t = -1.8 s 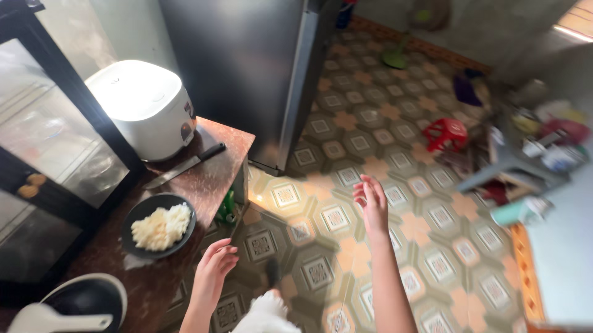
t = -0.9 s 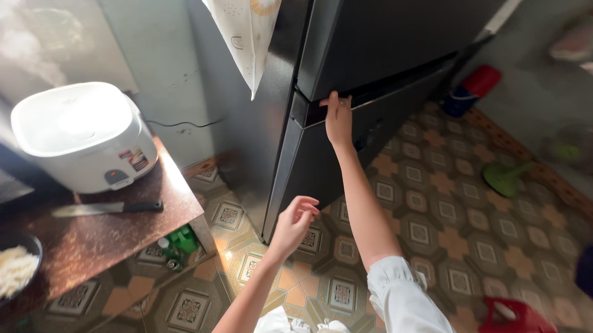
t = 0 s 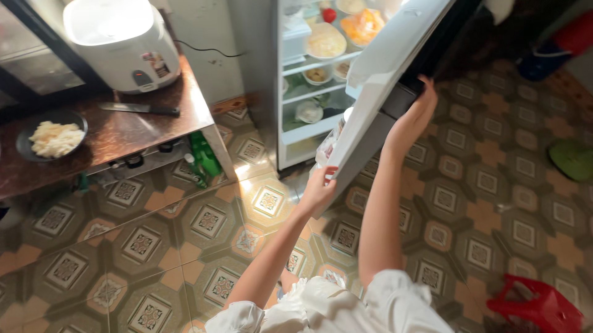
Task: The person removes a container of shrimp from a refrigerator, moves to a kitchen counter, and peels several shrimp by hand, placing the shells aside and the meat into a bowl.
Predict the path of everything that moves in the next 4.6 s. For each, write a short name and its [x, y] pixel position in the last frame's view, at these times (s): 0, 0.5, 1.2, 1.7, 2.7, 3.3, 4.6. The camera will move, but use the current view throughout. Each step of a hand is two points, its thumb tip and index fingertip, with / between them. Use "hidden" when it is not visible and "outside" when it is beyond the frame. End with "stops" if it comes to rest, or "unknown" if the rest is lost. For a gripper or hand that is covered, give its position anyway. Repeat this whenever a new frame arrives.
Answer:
dark refrigerator door: [389, 93] [434, 98] outside outside outside [566, 57] [509, 165]
small metal bowl of shrimp: hidden outside outside [309, 12] [362, 14] [409, 35] outside
clear plastic wrap cover: hidden outside outside [308, 10] [363, 10] [411, 32] outside
left hand: [333, 180]/[335, 168] [330, 155]/[337, 148] [313, 130]/[315, 125] [319, 140]/[321, 135] [316, 92]/[318, 94] [349, 83]/[371, 90] [296, 40]/[321, 40]
right hand: [424, 98]/[418, 81] [426, 155]/[466, 171] [330, 82]/[331, 79] [314, 25]/[319, 25] [362, 73]/[356, 71] [533, 166]/[538, 152] [393, 86]/[403, 73]

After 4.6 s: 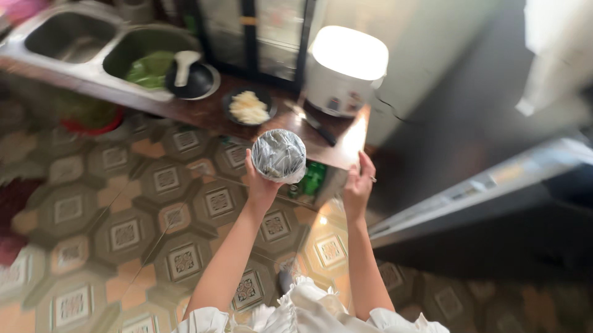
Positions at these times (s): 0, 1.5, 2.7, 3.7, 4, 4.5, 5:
small metal bowl of shrimp: [279, 155] [214, 157] [61, 18] outside outside outside outside
clear plastic wrap cover: [279, 153] [214, 156] outside outside outside outside outside
left hand: [248, 151]/[272, 142] [187, 171]/[200, 151] [17, 24]/[48, 21] outside outside outside outside
right hand: [355, 165]/[359, 151] [229, 140]/[224, 146] outside outside outside outside outside

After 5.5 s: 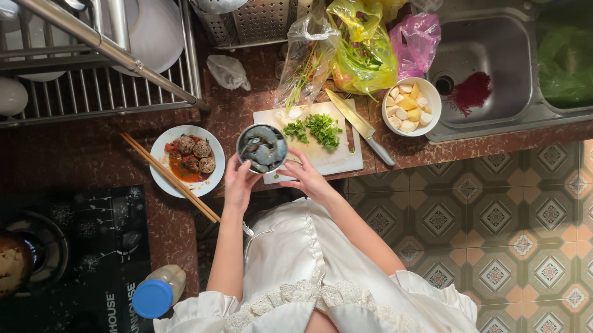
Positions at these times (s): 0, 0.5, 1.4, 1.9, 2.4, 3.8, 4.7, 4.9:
small metal bowl of shrimp: [261, 149] [244, 142] [306, 162] stops
single raw shrimp: hidden hidden hidden hidden [304, 163] [308, 133] [294, 103] [273, 81]
left hand: [248, 163]/[244, 150] [232, 160]/[230, 149] [290, 170]/[287, 159] [290, 160]/[285, 153] [308, 172]/[296, 161] [306, 137]/[307, 132] [289, 101]/[288, 103] [267, 85]/[268, 84]
right hand: [289, 164]/[287, 150] [350, 161]/[360, 150] [332, 158]/[333, 149] [327, 162]/[328, 152] [319, 168]/[324, 152] [315, 139]/[316, 126] [320, 39]/[316, 23] [325, 26]/[322, 9]

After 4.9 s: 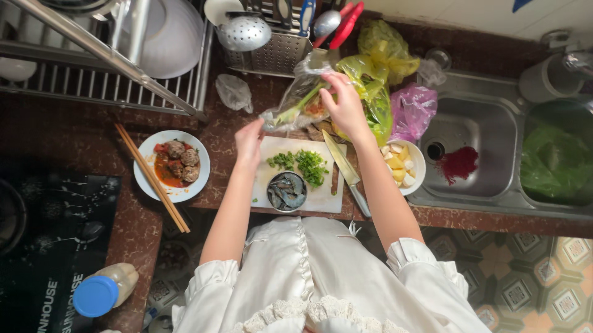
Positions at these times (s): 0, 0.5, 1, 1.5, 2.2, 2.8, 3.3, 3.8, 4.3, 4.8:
clear plastic bag of vegetable scraps: [301, 97] [267, 106] [266, 113] [262, 108] [259, 109] [264, 104] [265, 103] [271, 105] stops
single raw shrimp: [267, 119] [213, 94] [223, 106] [205, 86] [224, 97] [228, 77] [228, 92] [234, 96] [239, 100] [241, 101]
left hand: [260, 122]/[261, 121] [206, 98]/[210, 92] [222, 104]/[222, 99] [198, 94]/[202, 86] [218, 102]/[218, 96] [217, 81]/[222, 78] [220, 95]/[225, 94] [233, 97]/[236, 94] [237, 100]/[238, 99] [236, 101]/[236, 99]
right hand: [321, 93]/[322, 77] [306, 116]/[310, 100] [288, 127]/[297, 117] [273, 138]/[252, 91] [268, 119]/[257, 94] [275, 116]/[259, 92] [261, 119]/[252, 106] [237, 102]/[235, 87] [244, 102]/[241, 93] [246, 103]/[246, 93]

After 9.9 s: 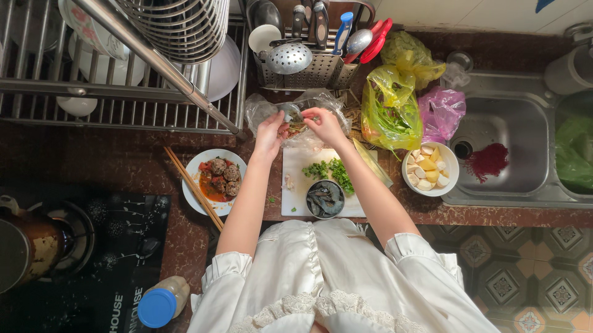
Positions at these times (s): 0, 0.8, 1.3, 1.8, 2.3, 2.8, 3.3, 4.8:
single raw shrimp: [289, 112] [288, 111] [295, 112] [299, 116] [301, 122] [305, 114] [303, 114] [309, 112]
left hand: [282, 113]/[284, 113] [282, 111]/[283, 109] [292, 116]/[289, 109] [299, 119]/[298, 115] [299, 122]/[299, 115] [307, 123]/[304, 111] [306, 123]/[304, 112] [314, 121]/[306, 111]
right hand: [303, 123]/[303, 116] [309, 118]/[315, 118] [301, 120]/[301, 111] [305, 119]/[306, 115] [307, 119]/[308, 118] [312, 111]/[311, 113] [307, 113]/[307, 107] [317, 112]/[310, 115]

